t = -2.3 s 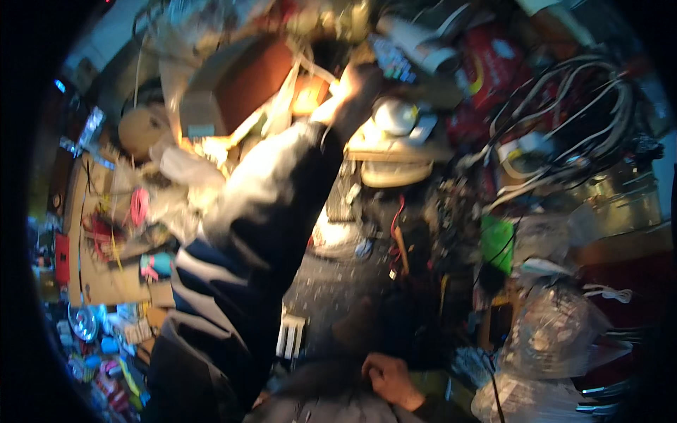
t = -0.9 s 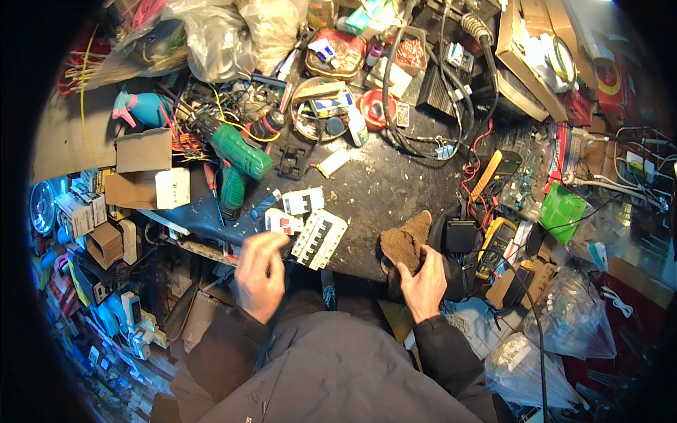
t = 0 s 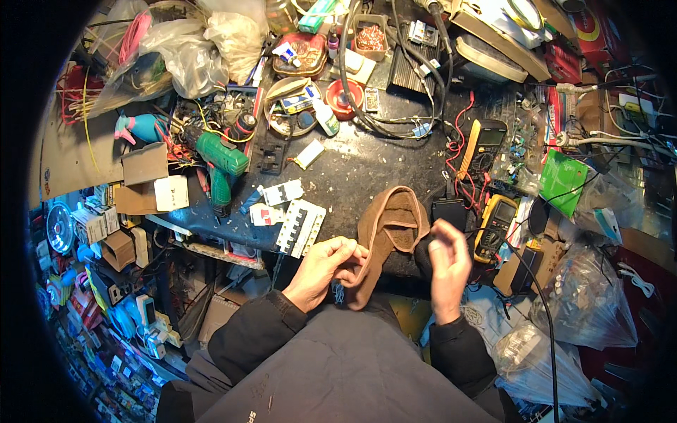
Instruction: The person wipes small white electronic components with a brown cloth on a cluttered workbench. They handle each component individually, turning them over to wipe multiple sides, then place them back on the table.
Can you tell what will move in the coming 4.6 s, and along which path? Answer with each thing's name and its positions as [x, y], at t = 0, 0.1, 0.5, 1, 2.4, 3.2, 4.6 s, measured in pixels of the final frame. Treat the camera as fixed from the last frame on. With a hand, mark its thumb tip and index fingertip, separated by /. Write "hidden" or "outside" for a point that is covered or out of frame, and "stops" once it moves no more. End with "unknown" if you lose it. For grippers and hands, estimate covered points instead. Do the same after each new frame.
brown cloth: [387, 231] [395, 227] [405, 246] [405, 291] [393, 257] [407, 250] [393, 257]
white two-pole circuit breaker with black switch: [282, 192] [282, 192] [282, 192] [282, 192] [344, 263] [371, 273] [350, 260]
left hand: [353, 244]/[363, 253] [358, 244]/[362, 248] [400, 291]/[403, 278] [396, 271]/[413, 256] [357, 284]/[348, 250] [378, 287]/[376, 253] [344, 268]/[356, 237]
right hand: [434, 243]/[437, 225] [402, 264]/[406, 250] [393, 271]/[383, 265] [376, 281]/[364, 271] [373, 294]/[371, 259] [374, 271]/[386, 239] [359, 290]/[366, 249]

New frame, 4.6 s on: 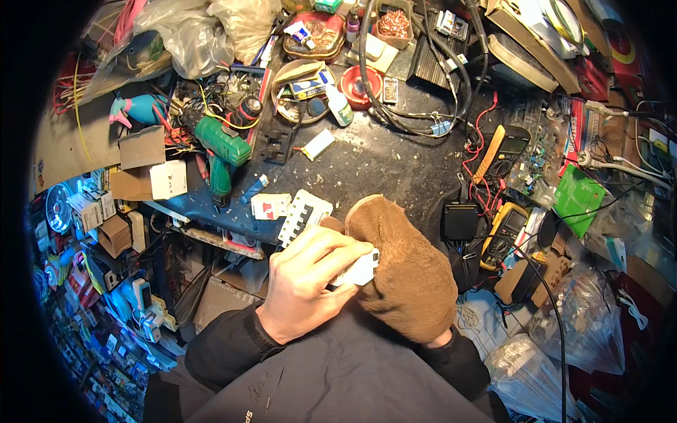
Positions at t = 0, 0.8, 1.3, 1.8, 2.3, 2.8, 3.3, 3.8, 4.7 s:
brown cloth: [404, 270] [412, 280] [406, 278] [400, 273] [421, 262] [414, 275] [406, 285] [405, 288] [399, 280]
white two-pole circuit breaker with black switch: [358, 270] [364, 291] [351, 281] [351, 286] [344, 277] [345, 276] [341, 278] [342, 281] [346, 293]
left hand: [351, 276]/[367, 248] [358, 298]/[375, 272] [346, 288]/[362, 258] [356, 292]/[363, 264] [357, 299]/[347, 257] [356, 299]/[347, 259] [354, 290]/[348, 259] [354, 290]/[351, 259] [365, 297]/[363, 267]
right hand: [363, 294]/[374, 252] [422, 289]/[396, 255] [365, 292]/[380, 244] [358, 291]/[375, 249] [389, 283]/[397, 246] [375, 281]/[373, 240] [371, 299]/[371, 263] [368, 292]/[369, 257] [358, 308]/[367, 273]

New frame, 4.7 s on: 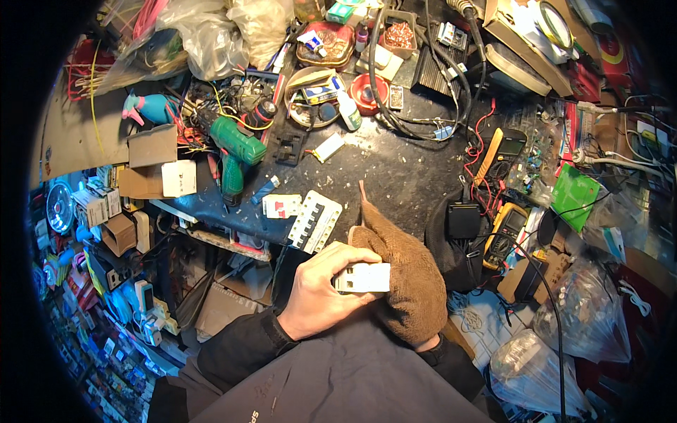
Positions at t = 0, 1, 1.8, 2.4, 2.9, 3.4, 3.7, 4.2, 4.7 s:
brown cloth: [407, 275] [415, 270] [393, 267] [406, 266] [395, 260] [409, 263] [421, 259] [390, 276] [407, 266]
white two-pole circuit breaker with black switch: [363, 278] [335, 271] [346, 313] [346, 267] [360, 251] [369, 295] [362, 285] [351, 295] [359, 282]
left hand: [376, 289]/[375, 259] [311, 244]/[348, 230] [348, 266]/[376, 244] [334, 234]/[352, 222] [362, 255]/[370, 232] [370, 286]/[377, 270] [347, 264]/[370, 254] [355, 272]/[369, 253] [347, 252]/[371, 252]
right hand: [367, 304]/[376, 269] [389, 306]/[401, 263] [366, 299]/[372, 263] [385, 282]/[393, 247] [348, 284]/[362, 244] [376, 287]/[395, 247] [395, 284]/[403, 246] [401, 287]/[377, 258] [388, 279]/[381, 248]

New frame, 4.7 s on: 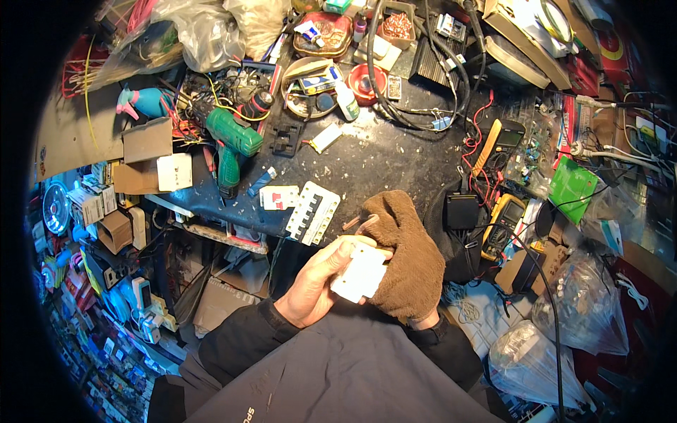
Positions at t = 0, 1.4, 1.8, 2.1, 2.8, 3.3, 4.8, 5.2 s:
brown cloth: [406, 257] [396, 271] [397, 271] [404, 267] [401, 275] [407, 272] [404, 261] [412, 262]
white two-pole circuit breaker with black switch: [359, 273] [345, 285] [344, 288] [345, 277] [337, 255] [352, 262] [363, 274] [355, 277]
left hand: [346, 243]/[370, 243] [348, 247]/[372, 253] [344, 245]/[372, 255] [339, 238]/[374, 261] [319, 227]/[356, 236] [332, 238]/[361, 243] [335, 260]/[358, 246] [333, 258]/[360, 254]
right hand: [388, 270]/[380, 238] [442, 268]/[391, 253] [399, 297]/[398, 256] [378, 279]/[390, 240] [404, 294]/[381, 259] [375, 280]/[385, 243] [377, 289]/[384, 255] [393, 290]/[395, 252]

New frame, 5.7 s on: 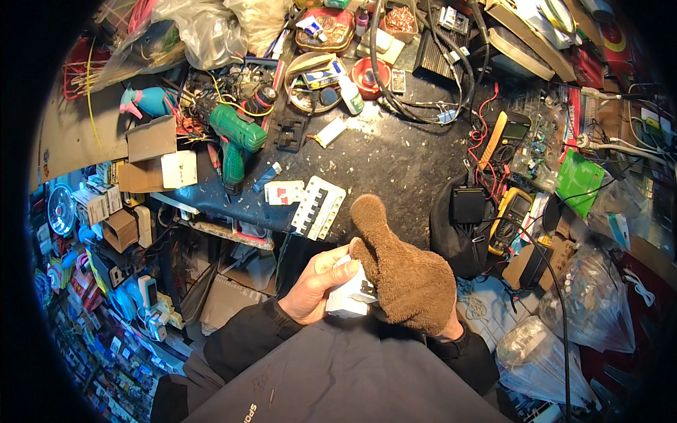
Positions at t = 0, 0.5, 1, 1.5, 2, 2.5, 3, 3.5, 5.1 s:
brown cloth: [406, 273] [399, 274] [403, 264] [402, 254] [412, 256] [417, 266] [407, 265] [408, 269] [410, 194]
white two-pole circuit breaker with black switch: [350, 290] [349, 289] [351, 278] [348, 270] [356, 272] [364, 282] [351, 273] [361, 284] [346, 261]
left hand: [354, 266]/[376, 249] [366, 275]/[371, 260] [371, 271]/[362, 248] [369, 259]/[364, 238] [368, 304]/[366, 259] [370, 296]/[375, 263] [365, 285]/[362, 253] [355, 296]/[369, 263] [347, 273]/[347, 236]
right hand: [407, 292]/[400, 255] [376, 306]/[391, 255] [377, 301]/[397, 260] [374, 289]/[391, 244] [389, 301]/[388, 252] [381, 297]/[390, 264] [383, 302]/[401, 261] [378, 301]/[398, 258] [439, 234]/[448, 237]

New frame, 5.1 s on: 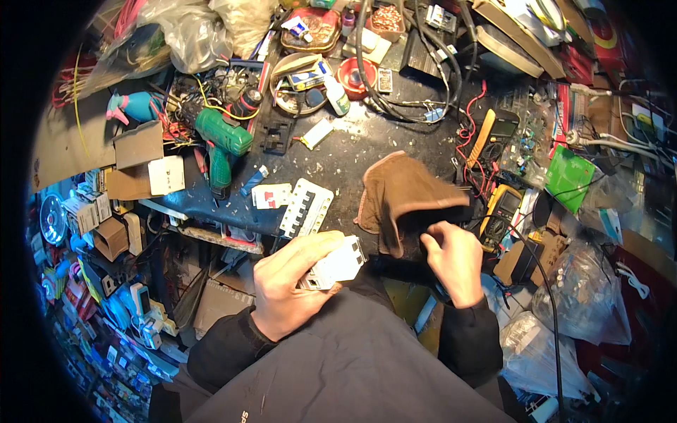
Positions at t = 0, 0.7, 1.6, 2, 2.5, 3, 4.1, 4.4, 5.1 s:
white two-pole circuit breaker with black switch: [335, 264] [352, 275] [357, 281] [357, 280] [360, 280] [360, 280] [356, 275] stops
left hand: [337, 276]/[336, 239] [353, 284]/[356, 251] [355, 291]/[363, 259] [355, 289]/[365, 257] [359, 288]/[364, 259] [361, 288]/[368, 258] [352, 285]/[364, 250] [351, 283]/[365, 251] [358, 284]/[362, 249]
right hand: [429, 233]/[438, 236] [381, 273]/[381, 261] [380, 277]/[381, 267] [383, 279]/[381, 266] [388, 279]/[386, 262] stops

